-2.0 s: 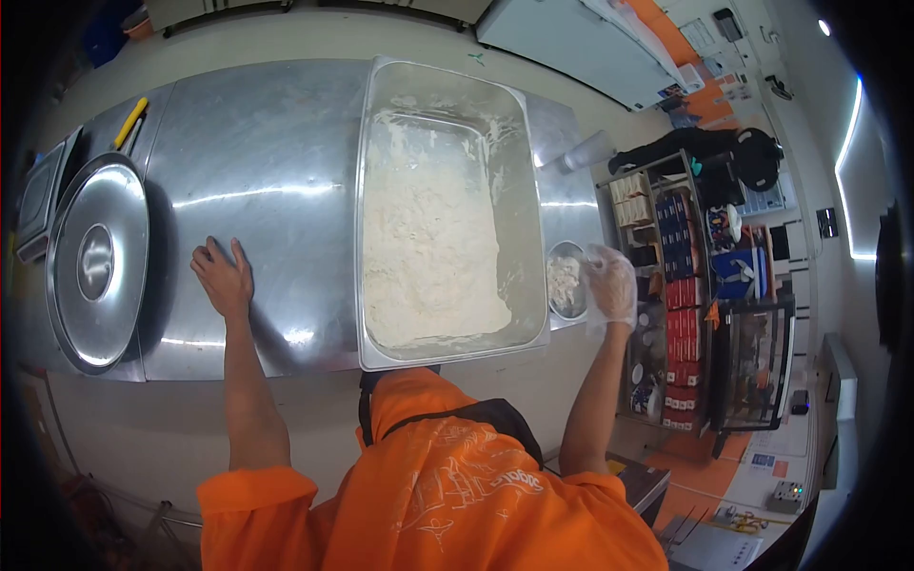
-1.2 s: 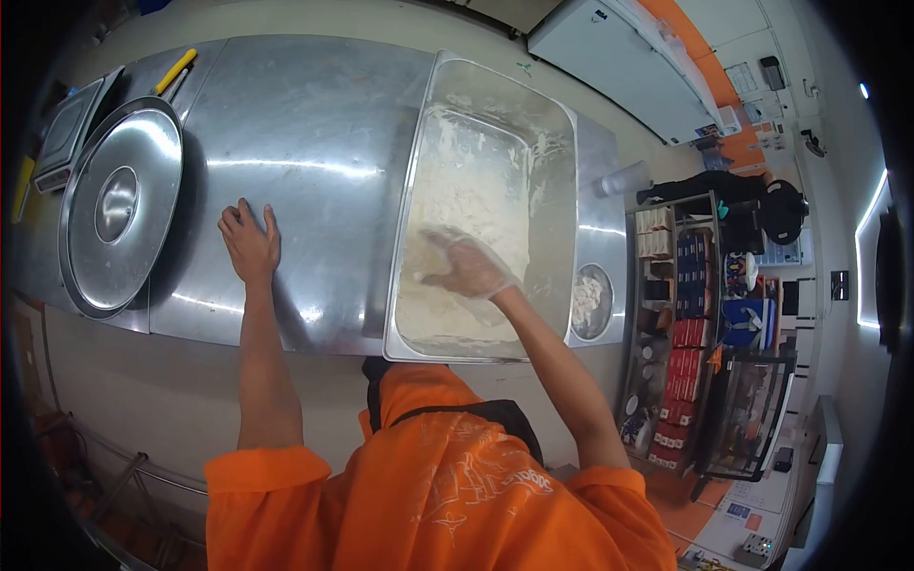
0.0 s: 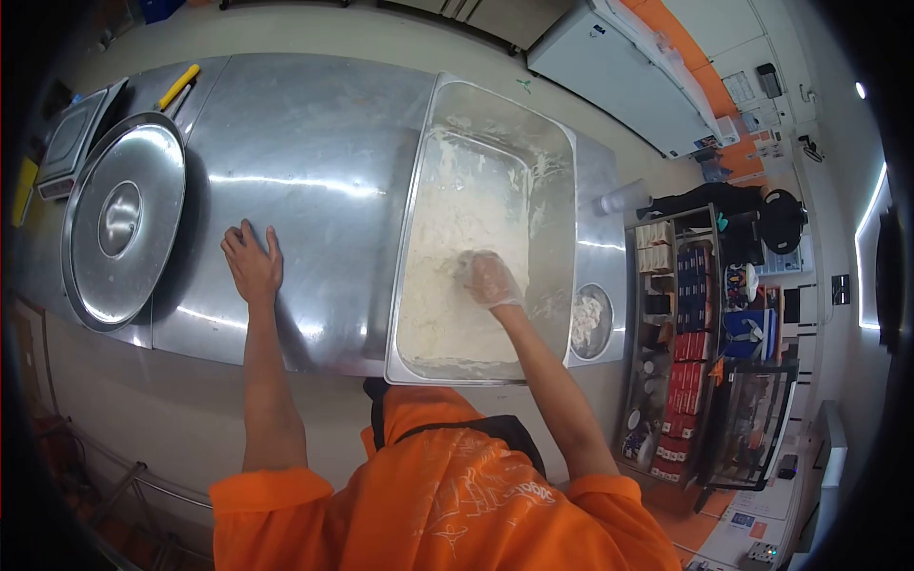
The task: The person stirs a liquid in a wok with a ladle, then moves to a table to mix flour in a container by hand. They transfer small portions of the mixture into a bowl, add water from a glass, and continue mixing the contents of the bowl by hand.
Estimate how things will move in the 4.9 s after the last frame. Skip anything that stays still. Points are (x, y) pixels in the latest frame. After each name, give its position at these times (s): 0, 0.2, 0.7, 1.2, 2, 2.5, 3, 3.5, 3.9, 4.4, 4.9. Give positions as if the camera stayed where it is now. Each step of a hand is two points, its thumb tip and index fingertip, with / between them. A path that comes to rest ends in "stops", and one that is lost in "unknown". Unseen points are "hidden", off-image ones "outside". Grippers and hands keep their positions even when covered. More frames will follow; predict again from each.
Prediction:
right hand: (469, 272)/(469, 261) (468, 271)/(473, 257) (486, 266)/(487, 264) (598, 279)/(598, 268) (430, 316)/(437, 300) (460, 336)/(468, 327) (414, 322)/(407, 306) (491, 291)/(487, 268) (480, 303)/(482, 270) (466, 294)/(464, 279) (485, 297)/(487, 294)

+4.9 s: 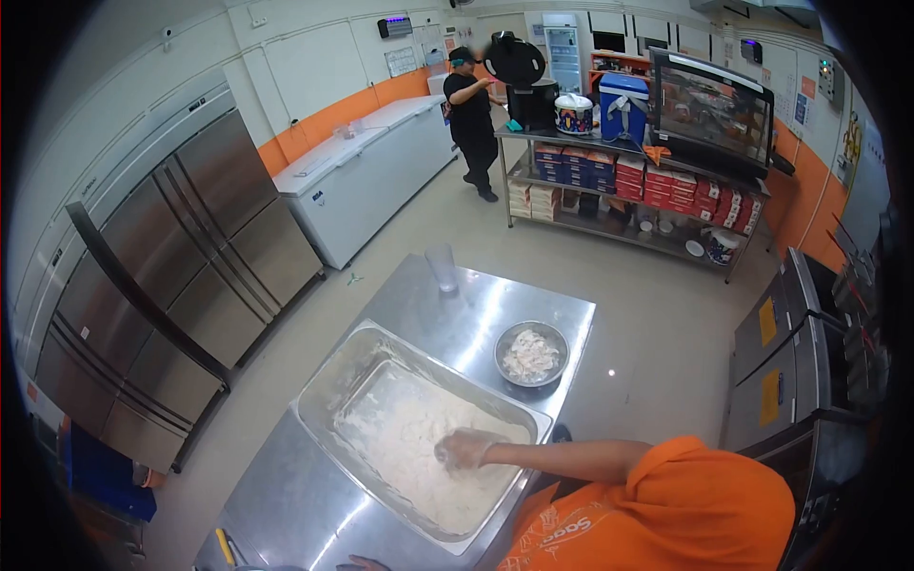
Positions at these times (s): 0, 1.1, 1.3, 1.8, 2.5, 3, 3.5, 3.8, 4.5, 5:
right hand: (451, 457)/(451, 454) (494, 361)/(489, 346) (539, 327)/(536, 312) (454, 471)/(428, 445) (464, 507)/(449, 503) (452, 435)/(441, 428) (446, 439)/(440, 431) (444, 429)/(440, 421) (435, 457)/(418, 435) (476, 507)/(450, 511)

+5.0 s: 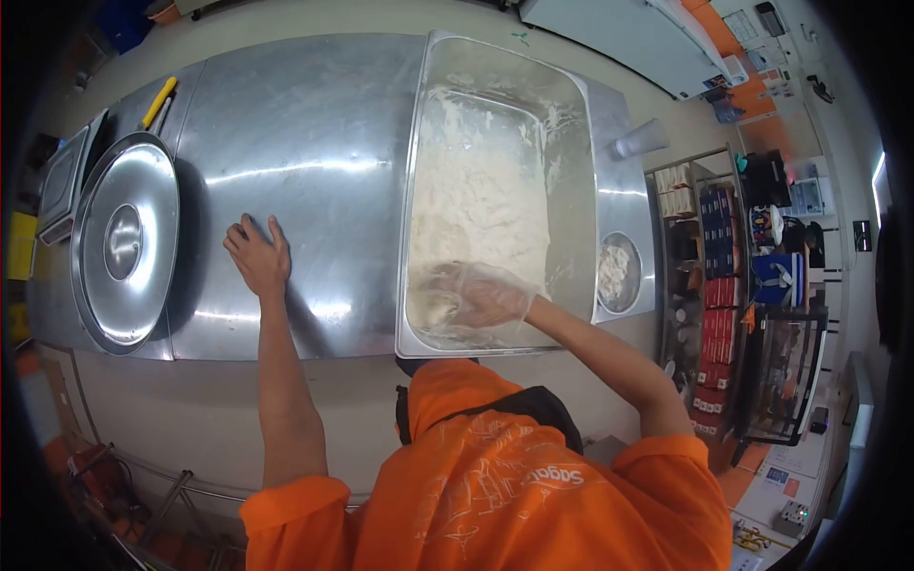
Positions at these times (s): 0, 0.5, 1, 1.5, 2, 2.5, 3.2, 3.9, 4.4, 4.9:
clear plastic cup: (640, 140) (640, 140) (640, 140) (640, 140) (640, 140) (640, 140) (640, 140) (684, 166) (645, 229) (630, 242)
left hand: (272, 215)/(246, 213) (276, 216)/(250, 213) (281, 218)/(253, 216) (283, 219)/(257, 221) (278, 217)/(251, 217) (281, 218)/(253, 219) (673, 149)/(677, 102) (688, 192)/(707, 166) (647, 244)/(679, 232) (634, 254)/(664, 246)
right hand: (452, 317)/(428, 291) (473, 273)/(473, 240) (480, 291)/(474, 280) (439, 290)/(439, 288) (469, 251)/(470, 236) (516, 294)/(527, 281) (531, 292)/(530, 292) (527, 280)/(523, 278) (541, 265)/(537, 274) (521, 288)/(517, 289)

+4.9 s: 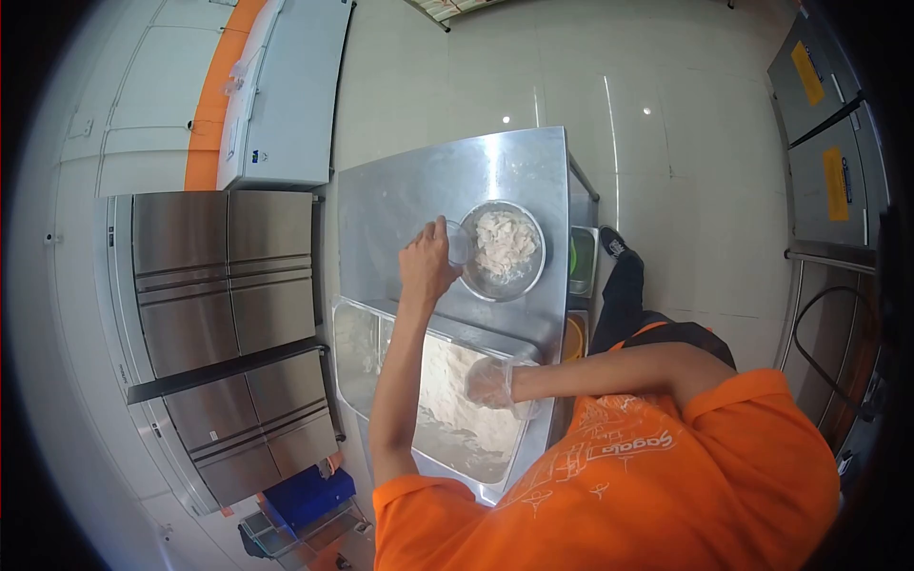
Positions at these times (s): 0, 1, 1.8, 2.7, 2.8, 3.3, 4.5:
clear plastic cup: (454, 244) (441, 240) (395, 217) stops
left hand: (457, 263)/(440, 214) (447, 259)/(425, 211) (391, 227)/(332, 226) (467, 485)/(464, 492) stops
right hand: (482, 407)/(485, 406) (476, 397)/(481, 395) (491, 257)/(474, 238) (493, 266)/(465, 242) (500, 262)/(465, 243) (493, 272)/(470, 263) (506, 268)/(484, 251)

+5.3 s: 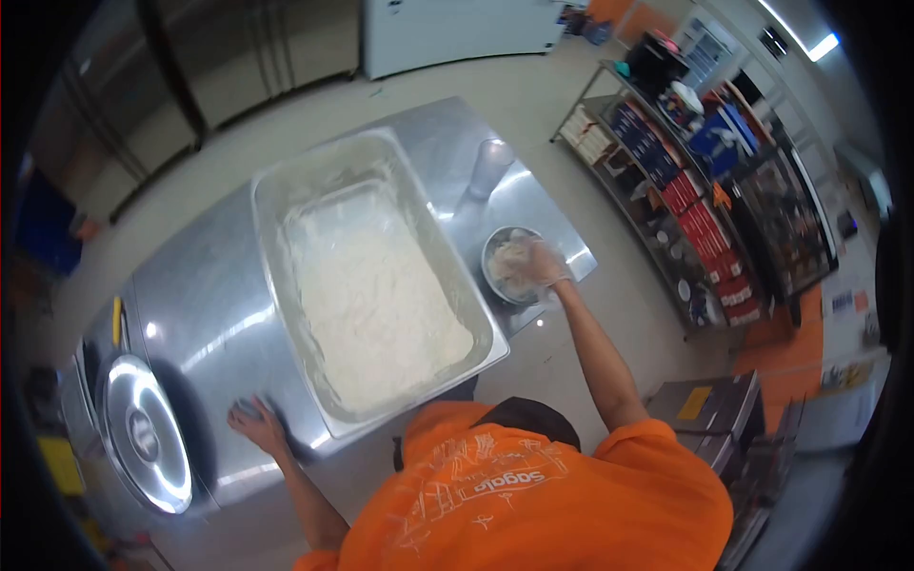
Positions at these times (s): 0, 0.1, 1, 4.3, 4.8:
left hand: (251, 395)/(234, 400) (254, 397)/(233, 401) (555, 310)/(560, 297) (270, 375)/(247, 375) (250, 371)/(245, 375)
right hand: (509, 261)/(519, 236) (503, 264)/(515, 239) (518, 242)/(523, 217) (521, 268)/(520, 248) (527, 264)/(534, 243)

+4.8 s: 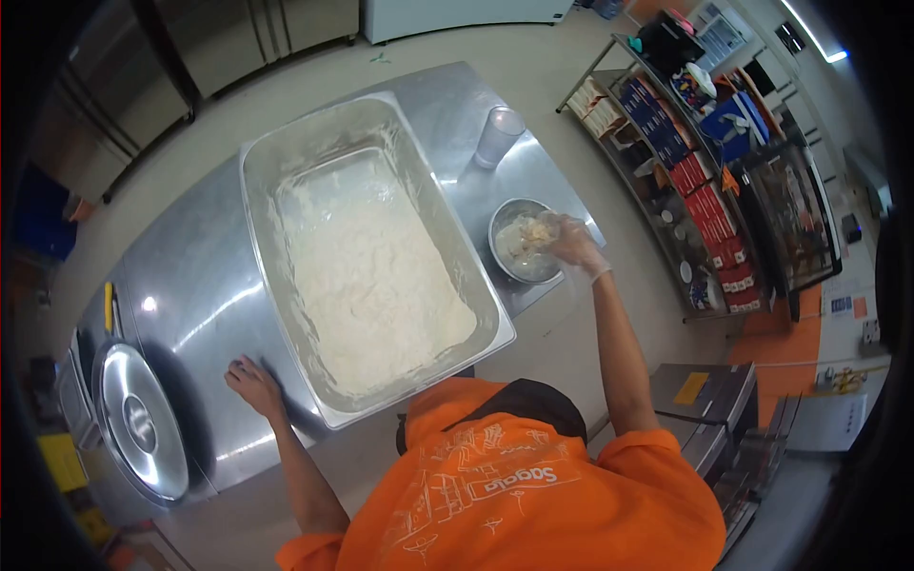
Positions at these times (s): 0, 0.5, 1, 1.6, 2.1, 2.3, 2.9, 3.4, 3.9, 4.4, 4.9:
clump of floured chicken pieces: (533, 234) (517, 239) (542, 228) (532, 239) (445, 250) (405, 263) (366, 279) (358, 288) (341, 296) (341, 296) (342, 312)
right hand: (536, 243)/(543, 220) (511, 253)/(507, 220) (535, 222)/(534, 209) (528, 247)/(524, 225) (430, 258)/(412, 229) (393, 270)/(380, 253) (330, 289)/(324, 272) (352, 294)/(326, 262) (346, 301)/(321, 274) (392, 354)/(389, 323) (355, 325)/(325, 295)

